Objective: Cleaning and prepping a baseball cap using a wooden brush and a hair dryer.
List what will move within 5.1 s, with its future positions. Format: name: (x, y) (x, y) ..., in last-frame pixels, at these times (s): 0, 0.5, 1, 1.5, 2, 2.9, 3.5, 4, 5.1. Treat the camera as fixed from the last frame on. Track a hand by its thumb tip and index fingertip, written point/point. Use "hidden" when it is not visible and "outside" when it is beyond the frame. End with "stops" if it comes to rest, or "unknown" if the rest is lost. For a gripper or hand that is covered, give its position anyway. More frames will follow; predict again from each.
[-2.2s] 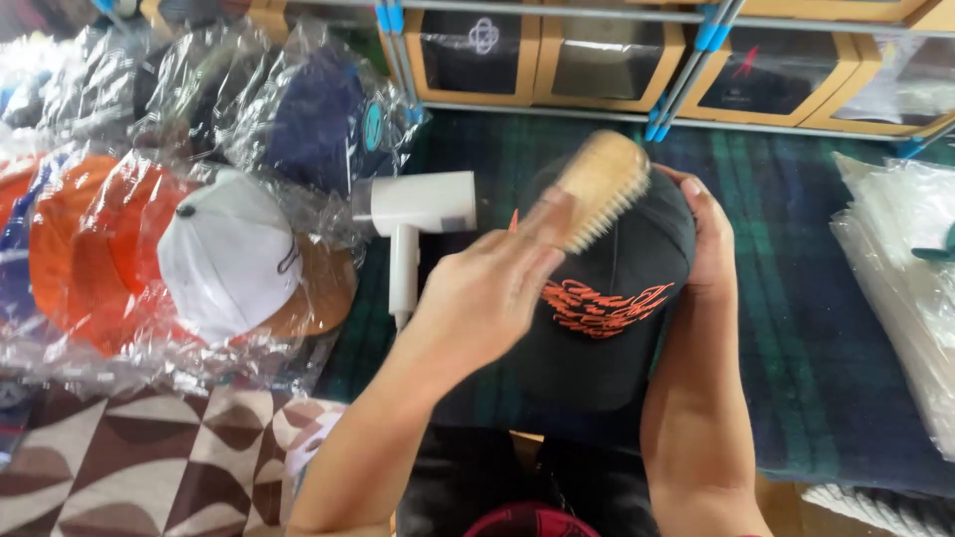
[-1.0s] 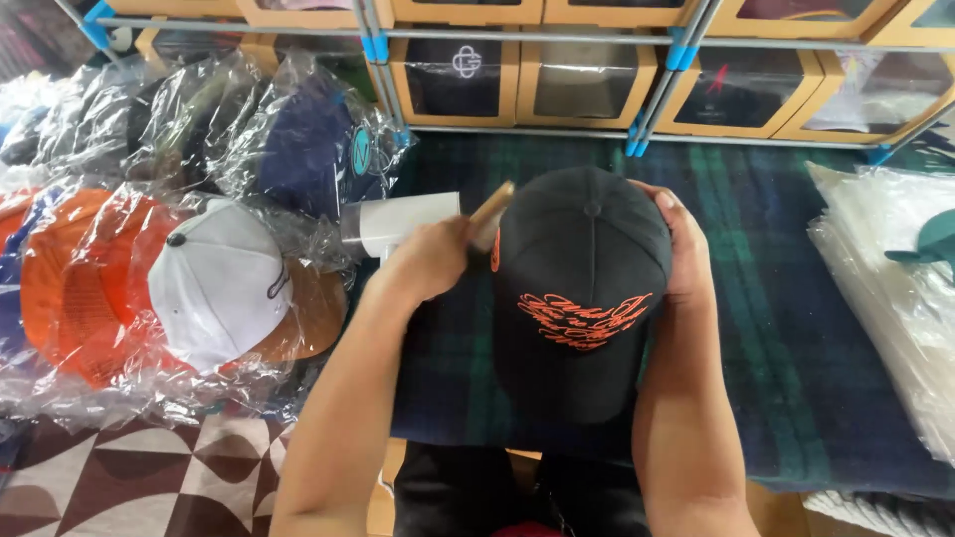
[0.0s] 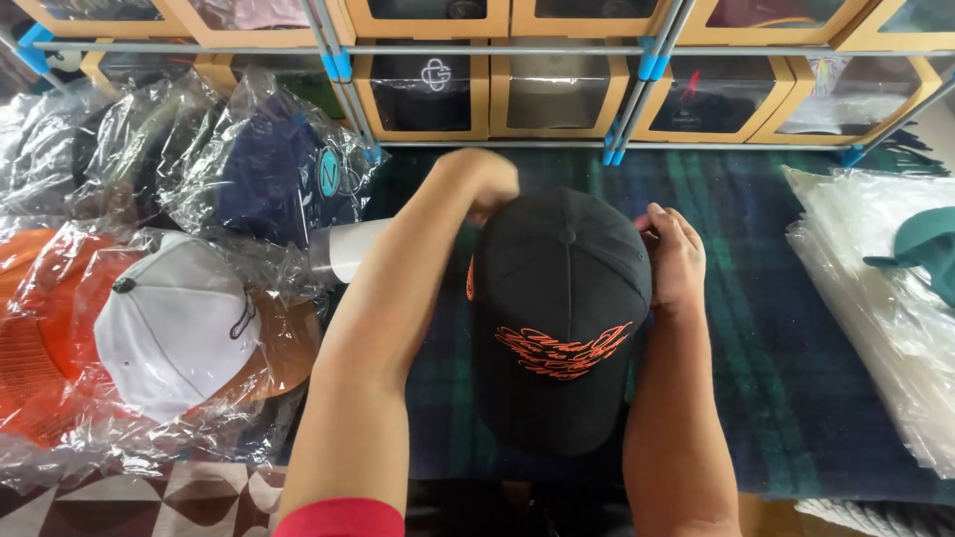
wooden brush: (494, 184) (478, 182) (413, 296) (446, 317) (450, 306) (466, 221) (487, 275) (458, 237) (436, 221)
left hand: (504, 217)/(491, 227) (475, 197)/(484, 184) (412, 348)/(410, 307) (442, 357)/(424, 317) (461, 369)/(443, 328) (455, 279)/(457, 268) (460, 326)/(469, 287) (444, 252)/(442, 238) (448, 256)/(436, 242)
right hand: (651, 213)/(633, 232) (637, 218)/(613, 205) (633, 219)/(602, 204) (640, 219)/(602, 205) (628, 220)/(591, 208) (631, 219)/(594, 210) (632, 217)/(597, 212) (632, 217)/(594, 209) (619, 208)/(582, 204)

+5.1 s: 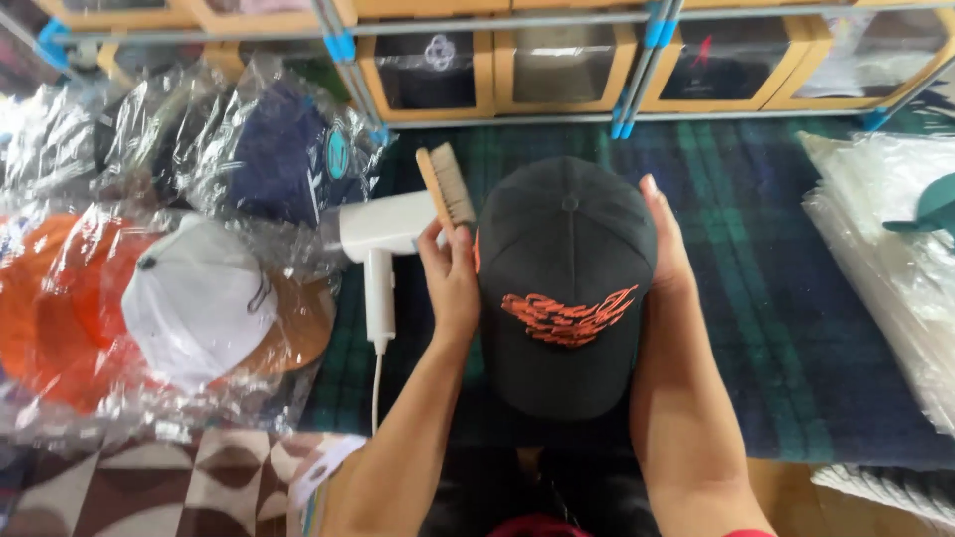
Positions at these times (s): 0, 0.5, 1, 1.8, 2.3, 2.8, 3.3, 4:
wooden brush: (446, 194) (508, 188) (441, 227) (486, 178) (492, 106) (543, 199) (642, 159) (663, 184)
left hand: (459, 228)/(447, 215) (494, 249)/(480, 229) (443, 280)/(425, 247) (446, 219)/(467, 199) (554, 185)/(517, 171) (470, 195)/(489, 190) (486, 203)/(506, 212) (483, 207)/(502, 221)
right hand: (629, 175)/(592, 173) (624, 169)/(590, 171) (624, 178)/(593, 182) (621, 176)/(597, 183) (585, 280)/(626, 197) (619, 237)/(592, 188) (690, 186)/(666, 167) (701, 250)/(693, 217)

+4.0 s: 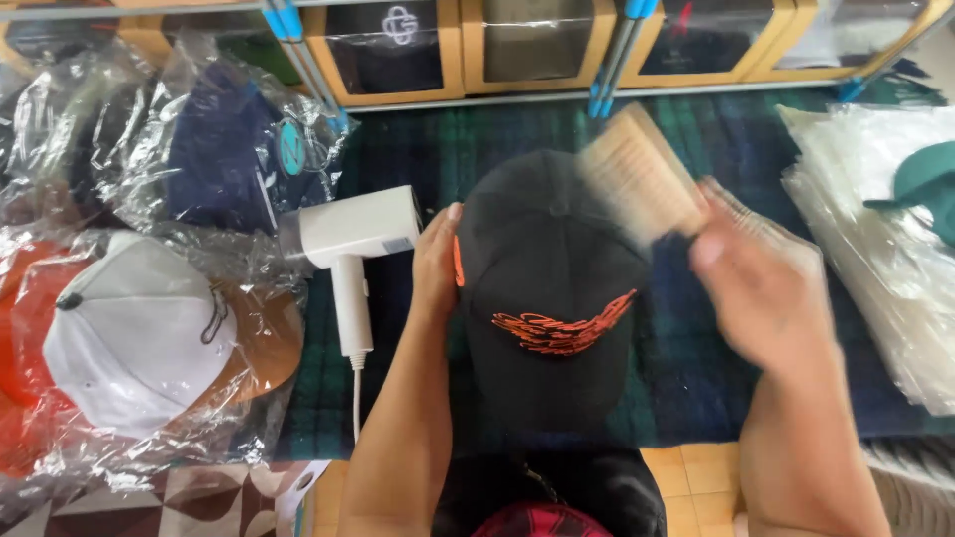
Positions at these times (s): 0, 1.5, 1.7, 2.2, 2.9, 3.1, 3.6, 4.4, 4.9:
black baseball cap with orange embroidery: (552, 291) (553, 267) (558, 271) (555, 271) (557, 280) (556, 279) (548, 288) (546, 278) (557, 274)
wooden brush: (649, 182) (604, 414) (517, 366) (739, 343) (699, 331) (610, 286) (673, 239) (683, 217) (774, 252)
left hand: (456, 209)/(477, 222) (471, 382)/(495, 378) (443, 395)/(525, 386) (492, 395)/(513, 368) (491, 376)/(507, 348) (494, 377)/(506, 351) (490, 378)/(505, 346) (484, 378)/(501, 346) (490, 376)/(509, 343)
right hand: (691, 253)/(681, 216) (656, 442)/(669, 406) (558, 411)/(565, 378) (770, 397)/(781, 384) (709, 364)/(727, 332) (659, 333)/(672, 299) (700, 285)/(690, 296) (700, 288)/(701, 280) (762, 322)/(772, 306)

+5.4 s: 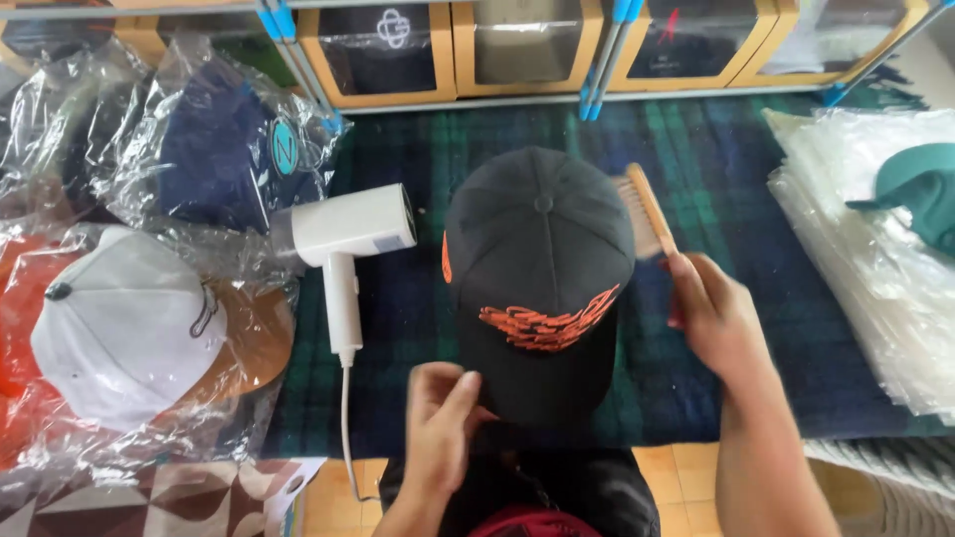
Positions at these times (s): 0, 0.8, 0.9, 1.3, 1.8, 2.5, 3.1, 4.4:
wooden brush: (649, 218) (623, 175) (619, 169) (615, 178) (647, 164) (719, 133) (557, 148) (496, 215)
left hand: (466, 373)/(459, 368) (443, 190)/(472, 174) (442, 192)/(471, 177) (442, 196)/(470, 181) (443, 200)/(471, 178) (450, 235)/(478, 199) (523, 150)/(527, 149) (455, 288)/(445, 217)
right hand: (682, 261)/(661, 276) (649, 217)/(636, 229) (666, 205)/(651, 225) (666, 192)/(660, 219) (635, 215)/(631, 215) (693, 250)/(714, 213) (650, 104)/(630, 113) (573, 156)/(565, 138)

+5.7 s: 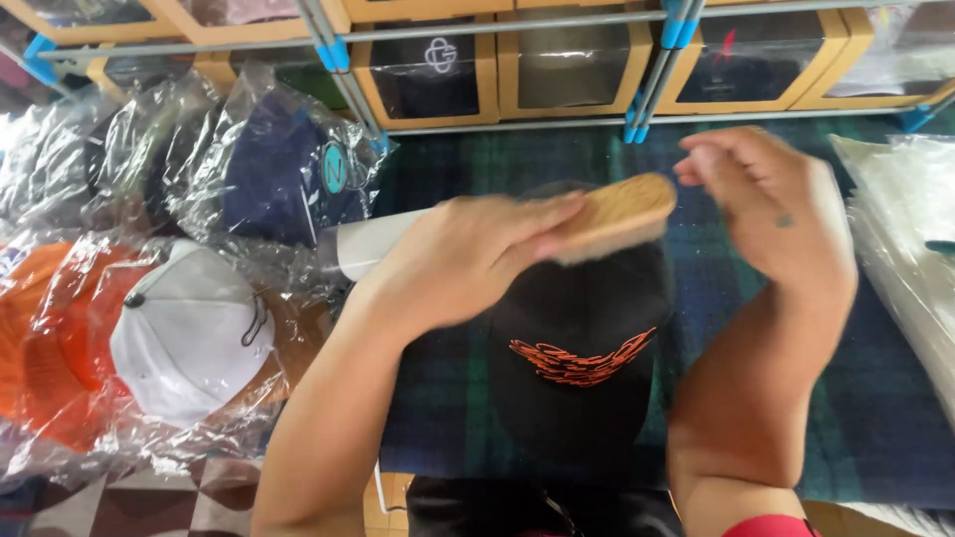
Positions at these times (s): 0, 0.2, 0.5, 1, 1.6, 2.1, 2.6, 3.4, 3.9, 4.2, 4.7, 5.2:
wooden brush: (604, 219) (585, 157) (498, 164) (440, 322) (417, 375) (505, 421) (784, 361) (728, 268) (702, 274) stops
white hair dryer: (376, 246) (376, 246) (376, 246) (376, 246) (376, 246) (376, 246) (376, 246) (376, 246) (376, 246) (376, 246) (381, 247) (366, 205)
left hand: (534, 228)/(563, 186) (547, 159)/(538, 182) (467, 192)/(471, 173) (447, 378)/(426, 334) (443, 406)/(420, 379) (460, 433)/(441, 385) (503, 395)/(501, 387) (462, 258)/(467, 233) (488, 212)/(530, 200) (487, 206)/(534, 203) (395, 246)/(371, 250) (383, 257)/(352, 236)
right hand: (707, 157)/(690, 148) (755, 143)/(732, 137) (725, 153)/(704, 148) (602, 199)/(592, 185) (508, 479)/(491, 411) (559, 459)/(544, 410) (777, 418)/(812, 445) (741, 310)/(748, 294) (654, 216)/(611, 186) (663, 213)/(622, 193) (660, 207)/(615, 201) (681, 198)/(633, 184)

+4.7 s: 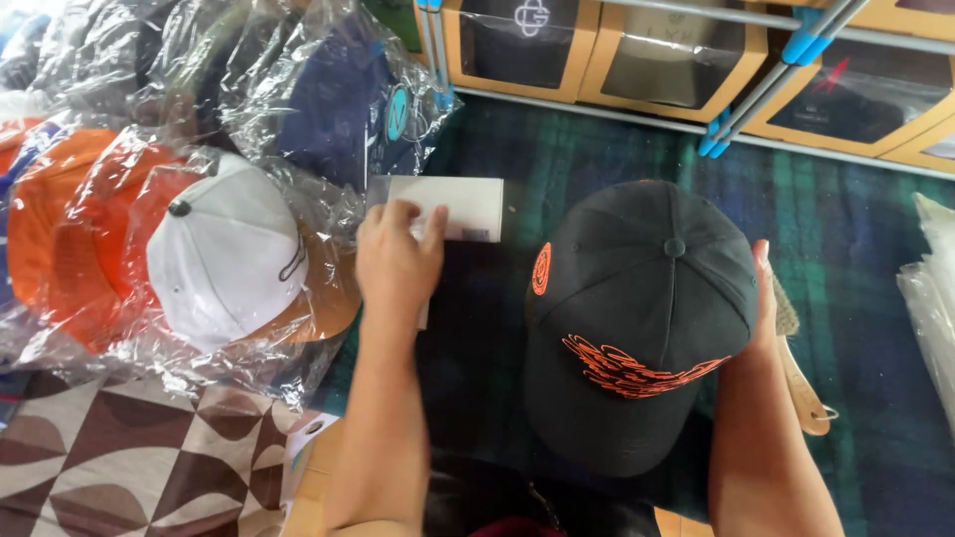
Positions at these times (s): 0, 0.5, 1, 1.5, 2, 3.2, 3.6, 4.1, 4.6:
white hair dryer: (434, 215) (426, 166) (655, 106) (760, 121) (696, 103) (727, 121) (736, 113) (515, 112) (630, 116)
left hand: (449, 217)/(421, 216) (435, 226)/(405, 197) (615, 153)/(610, 99) (676, 139)/(676, 111) (623, 126)/(624, 104) (638, 138)/(634, 113) (653, 129)/(667, 93) (491, 163)/(463, 154) (572, 159)/(550, 148)
right hand: (735, 233)/(683, 216) (770, 229)/(713, 203) (736, 210)/(706, 190) (731, 207)/(701, 219) (729, 208)/(689, 210) (721, 211)/(690, 221) (723, 209)/(708, 238) (713, 196)/(684, 206) (693, 199)/(653, 186)

